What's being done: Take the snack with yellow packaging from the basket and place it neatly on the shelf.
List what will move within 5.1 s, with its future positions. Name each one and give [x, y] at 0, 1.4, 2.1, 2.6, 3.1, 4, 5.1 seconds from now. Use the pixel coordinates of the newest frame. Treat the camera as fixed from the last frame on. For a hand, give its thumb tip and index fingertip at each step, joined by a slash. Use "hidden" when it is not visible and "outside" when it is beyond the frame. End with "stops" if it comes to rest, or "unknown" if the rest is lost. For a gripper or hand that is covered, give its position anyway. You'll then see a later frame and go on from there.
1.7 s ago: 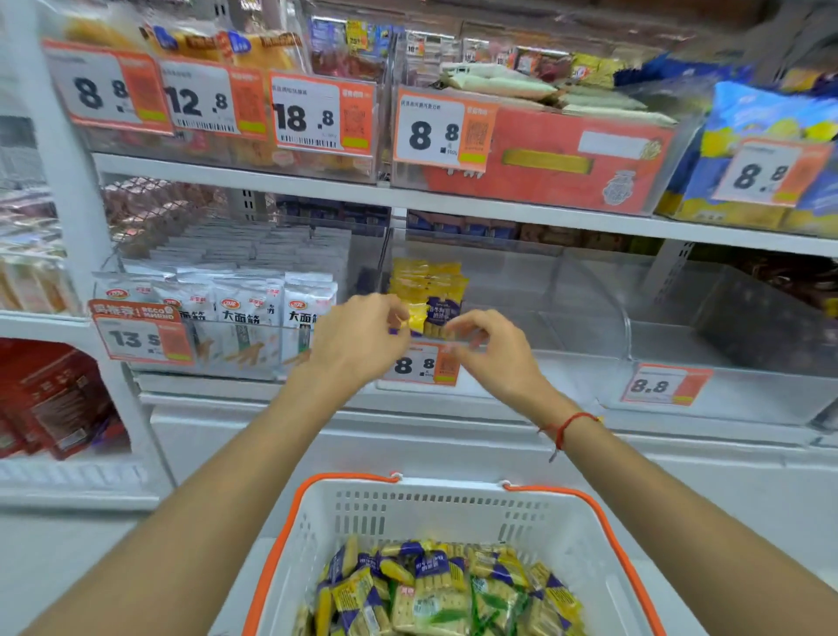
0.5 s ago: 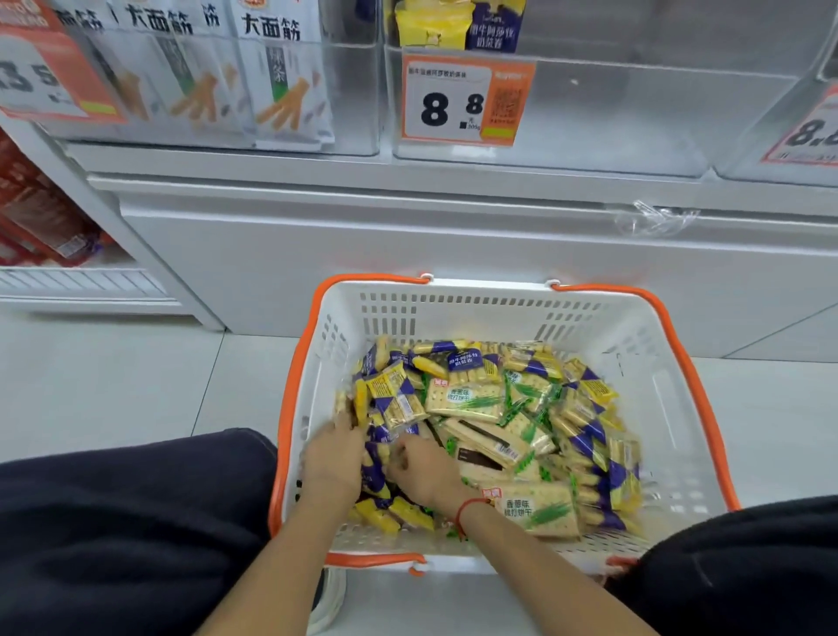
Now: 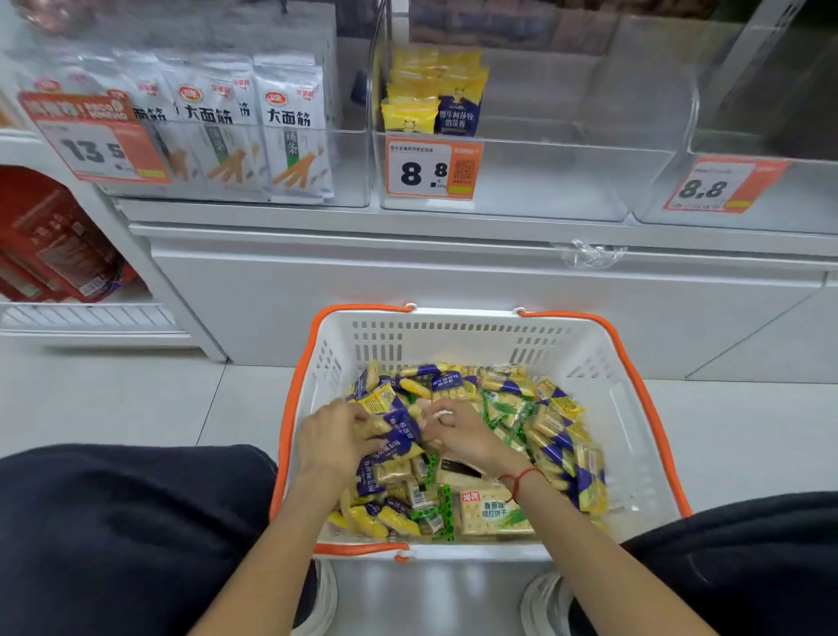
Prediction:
bunch of yellow and blue snack packs: [393, 433] [395, 384] [351, 381] [363, 386] [367, 366] [359, 377] [409, 289]
yellow and blue snack pack: [380, 399] hidden [389, 406] [444, 348] [392, 370] hidden hidden
yellow and blue snack pack: hidden hidden hidden hidden hidden [411, 387] [449, 274]
left hand: [388, 437]/[370, 417] [381, 377]/[400, 376] [349, 378]/[362, 372] [355, 380]/[373, 380] [362, 365]/[391, 358] [358, 364]/[376, 369] [406, 282]/[432, 282]
right hand: [422, 425]/[419, 419] [408, 386]/[411, 368] [386, 416]/[404, 402] [448, 363]/[447, 350] [416, 364]/[396, 364] [411, 389]/[401, 407] [444, 268]/[452, 273]

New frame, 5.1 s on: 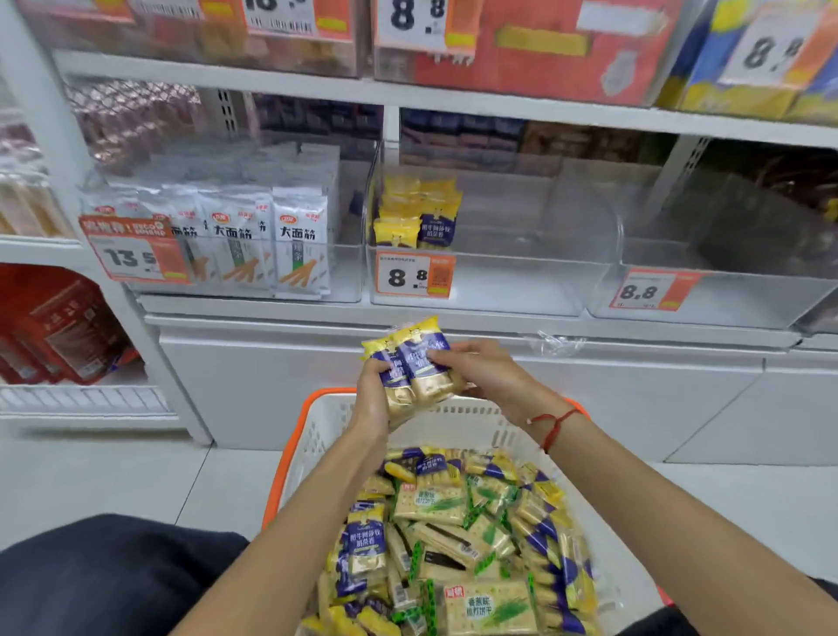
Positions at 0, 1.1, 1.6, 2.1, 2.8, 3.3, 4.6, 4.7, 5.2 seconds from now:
bunch of yellow and blue snack packs: [393, 372] [466, 189] [438, 231] stops
bunch of yellow and blue snack packs: hidden hidden hidden hidden hidden hidden [393, 475] [390, 476] [373, 439]
yellow and blue snack pack: hidden hidden hidden hidden hidden [437, 454] [428, 467] [426, 478] [427, 448]
left hand: [390, 365]/[414, 366] [470, 190]/[458, 170] [436, 248]/[429, 197] [430, 240]/[438, 197] [431, 206]/[438, 173] [430, 367]/[437, 357] [395, 481]/[394, 482] [390, 491]/[388, 490] [364, 418]/[378, 426]
right hand: [424, 354]/[430, 359] [463, 198]/[464, 175] [442, 250]/[443, 231] [441, 246]/[443, 234] [460, 216]/[468, 202] [469, 390]/[465, 392] [442, 483]/[446, 489] [443, 491]/[443, 484] [444, 434]/[438, 423]

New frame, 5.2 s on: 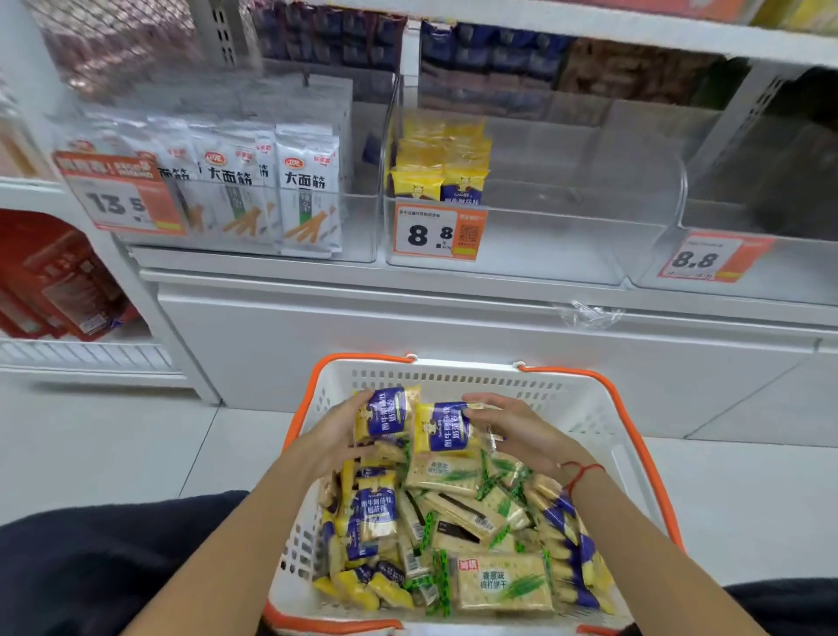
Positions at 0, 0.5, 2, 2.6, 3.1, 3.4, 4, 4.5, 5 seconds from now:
bunch of yellow and blue snack packs: [386, 413] [398, 334] [353, 405] [383, 429] [461, 441] [474, 448] [469, 438] [434, 414] [420, 440]
yellow and blue snack pack: [445, 428] [440, 330] hidden hidden hidden hidden hidden hidden hidden
yellow and blue snack pack: [376, 509] [376, 509] [372, 520] [447, 450] [472, 440] hidden hidden hidden hidden
yellow and blue snack pack: hidden hidden hidden hidden hidden [594, 524] [586, 517] [498, 425] [465, 456]
left hand: [377, 391]/[391, 399] [395, 310]/[410, 336] [353, 403]/[353, 394] [379, 410]/[388, 425] [434, 422]/[461, 431] [470, 441]/[484, 444] [465, 425]/[474, 431] [432, 405]/[443, 412] [432, 424]/[445, 433]
right hand: [463, 411]/[456, 399] [465, 337]/[460, 343] [378, 518]/[388, 482] [444, 423]/[438, 427] [480, 414]/[488, 409] [490, 413]/[491, 415] [590, 525]/[595, 507] [494, 415]/[482, 400] [451, 440]/[434, 421]

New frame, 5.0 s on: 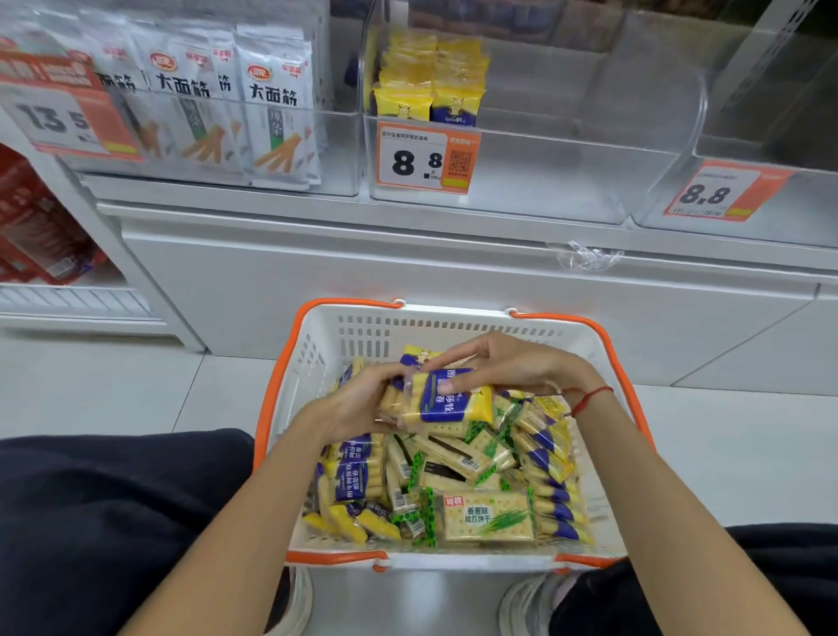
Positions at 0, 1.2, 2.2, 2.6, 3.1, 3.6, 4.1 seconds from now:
bunch of yellow and blue snack packs: [406, 387] [481, 261] [526, 66] [505, 91] [496, 88] stops
left hand: [418, 371]/[431, 380] [470, 248]/[490, 254] [521, 94]/[520, 24] [498, 98]/[497, 38] [484, 76]/[497, 37] [487, 75]/[498, 38] [487, 68]/[501, 65]
right hand: [436, 385]/[420, 367] [474, 258]/[463, 239] [522, 95]/[526, 67] [501, 106]/[505, 93] [494, 103]/[500, 82] [493, 116]/[490, 78] [491, 106]/[510, 90]

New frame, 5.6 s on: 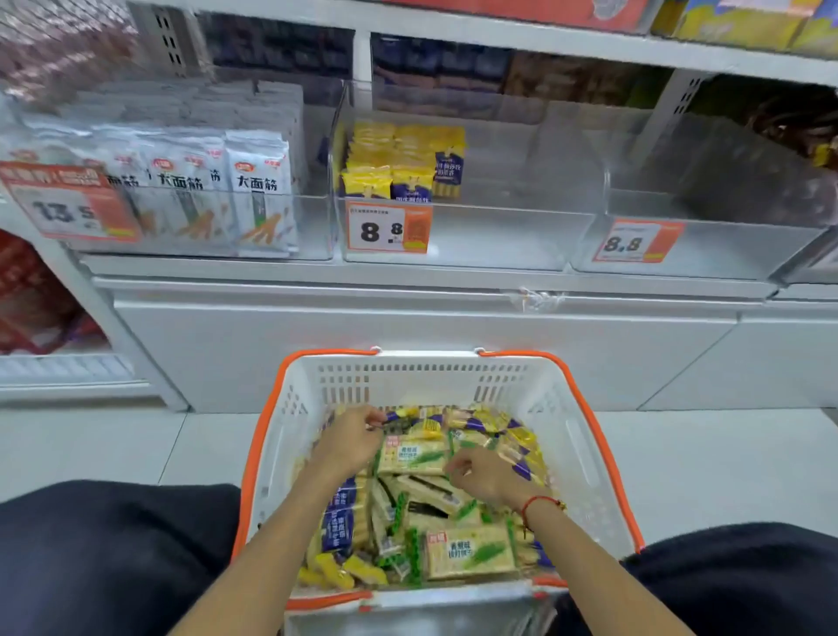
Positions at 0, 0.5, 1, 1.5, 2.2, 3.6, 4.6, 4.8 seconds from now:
bunch of yellow and blue snack packs: [338, 527] [338, 527] [339, 522] [376, 465] [426, 463] [403, 427] [431, 445] [418, 441]
yellow and blue snack pack: hidden hidden hidden hidden [517, 474] [444, 417] hidden hidden
left hand: [379, 427]/[388, 414] [328, 524]/[331, 504] [321, 517]/[327, 499] [361, 453]/[335, 448] [428, 446]/[438, 465] [394, 413]/[414, 419] [430, 431]/[442, 437] [411, 432]/[422, 437]
right hand: [452, 475]/[441, 475] [376, 496]/[367, 493] [353, 529]/[348, 486] [367, 473]/[383, 456] [460, 451]/[450, 456] [446, 422]/[443, 411] [476, 396]/[473, 390] [506, 471]/[522, 464]

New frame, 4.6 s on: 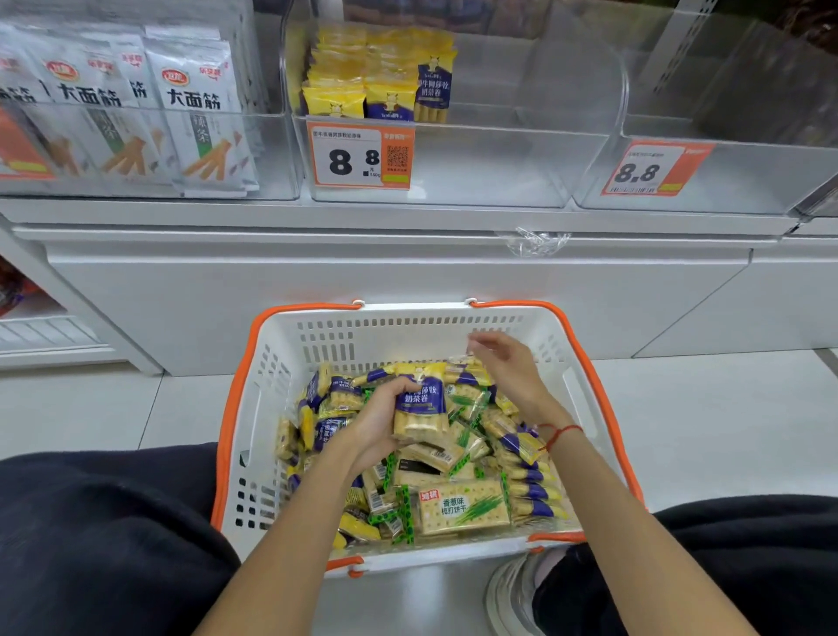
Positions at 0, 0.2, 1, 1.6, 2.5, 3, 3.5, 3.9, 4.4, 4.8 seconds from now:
bunch of yellow and blue snack packs: [420, 403] [408, 399] [407, 323] [369, 225] [409, 223] [457, 116] [494, 45] [446, 96] [438, 106] [434, 109]
yellow and blue snack pack: [511, 404] [510, 398] [482, 296] [468, 172] hidden hidden hidden hidden hidden hidden
left hand: [419, 388]/[433, 393] [399, 390]/[411, 394] [395, 307]/[409, 310] [365, 198]/[382, 206] [404, 180]/[446, 207] [424, 71]/[460, 110] [495, 17]/outside [448, 97]/[424, 57] [432, 96]/[436, 50] [430, 87]/[433, 48]
right hand: [469, 349]/[465, 343] [500, 424]/[517, 416] [481, 299]/[469, 290] [461, 163]/[452, 169] [404, 163]/[437, 131] [450, 97]/[425, 130] [492, 52]/[490, 12] [448, 114]/[442, 82] [442, 127]/[437, 110] [439, 120]/[455, 81]

